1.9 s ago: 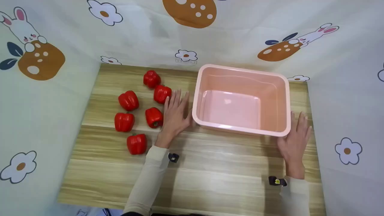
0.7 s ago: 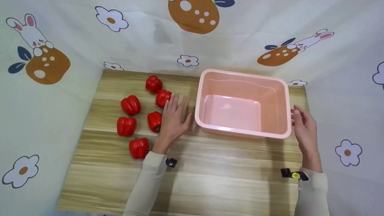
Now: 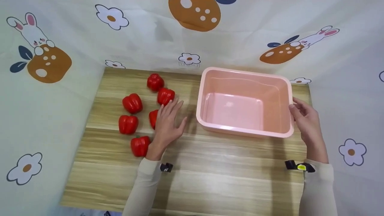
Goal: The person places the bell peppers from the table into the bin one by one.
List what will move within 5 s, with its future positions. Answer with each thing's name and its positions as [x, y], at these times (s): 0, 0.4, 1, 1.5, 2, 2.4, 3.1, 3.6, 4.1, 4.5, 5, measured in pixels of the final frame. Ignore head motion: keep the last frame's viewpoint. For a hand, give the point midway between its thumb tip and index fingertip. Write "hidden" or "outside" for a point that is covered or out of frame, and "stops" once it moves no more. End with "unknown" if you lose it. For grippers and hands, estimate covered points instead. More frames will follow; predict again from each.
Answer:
left hand: [182, 112] [175, 118] [164, 126] [148, 135] [133, 146] [133, 155] [139, 147] [142, 144] [142, 142] [145, 141] [146, 138]

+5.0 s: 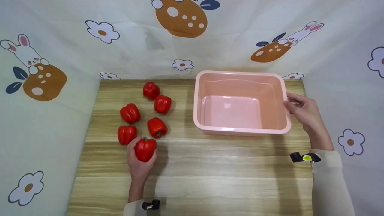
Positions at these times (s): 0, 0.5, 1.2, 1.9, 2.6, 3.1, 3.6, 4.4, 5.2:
red bell pepper: [145, 149] [151, 142] [156, 129] [173, 110] [188, 94] [193, 89] [201, 86] [212, 85] [227, 83]
left hand: [146, 146] [151, 138] [159, 125] [174, 106] [192, 90] [197, 86] [204, 83] [217, 83] [234, 84]

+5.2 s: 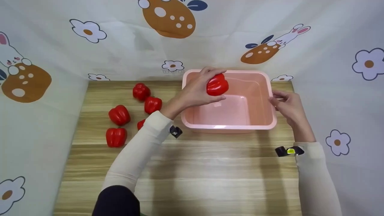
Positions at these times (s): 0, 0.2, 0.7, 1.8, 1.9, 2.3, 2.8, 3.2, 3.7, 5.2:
red bell pepper: [217, 85] [218, 86] [222, 89] [198, 104] stops
left hand: [223, 86] [224, 88] [229, 91] [195, 92] [190, 93] [174, 101] [150, 116] [137, 125] [138, 132] [146, 127]

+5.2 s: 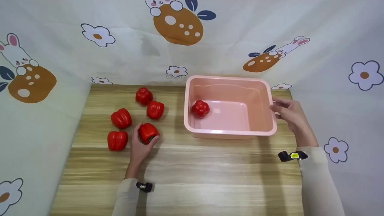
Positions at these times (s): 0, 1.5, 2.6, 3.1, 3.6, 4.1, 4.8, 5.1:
red bell pepper: [148, 133] [149, 131] [153, 128] [150, 131] [150, 128] [152, 125] [156, 120] [159, 127]
left hand: [148, 131] [153, 129] [156, 123] [154, 127] [154, 126] [156, 123] [161, 118] [162, 124]

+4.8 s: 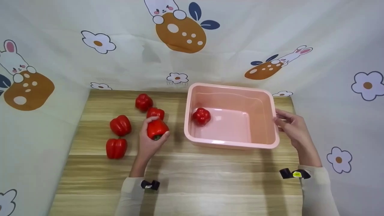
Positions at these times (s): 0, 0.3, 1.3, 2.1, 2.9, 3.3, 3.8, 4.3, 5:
red bell pepper: [157, 130] [160, 136] [156, 133] [161, 133] [159, 133] [156, 133] [164, 128] [171, 116] [192, 104]
left hand: [161, 126] [162, 131] [159, 129] [164, 128] [162, 129] [160, 129] [167, 124] [174, 111] [195, 100]

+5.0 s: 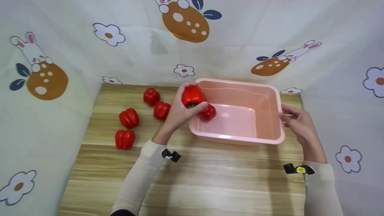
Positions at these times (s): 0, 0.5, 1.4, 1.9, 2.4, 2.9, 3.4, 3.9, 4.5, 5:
red bell pepper: [193, 97] [203, 96] [221, 100] [226, 102] [229, 104] [211, 127] stops
left hand: [199, 95] [208, 95] [228, 103] [231, 106] [232, 110] [235, 107] [220, 101] [188, 100] [150, 108] [135, 118]

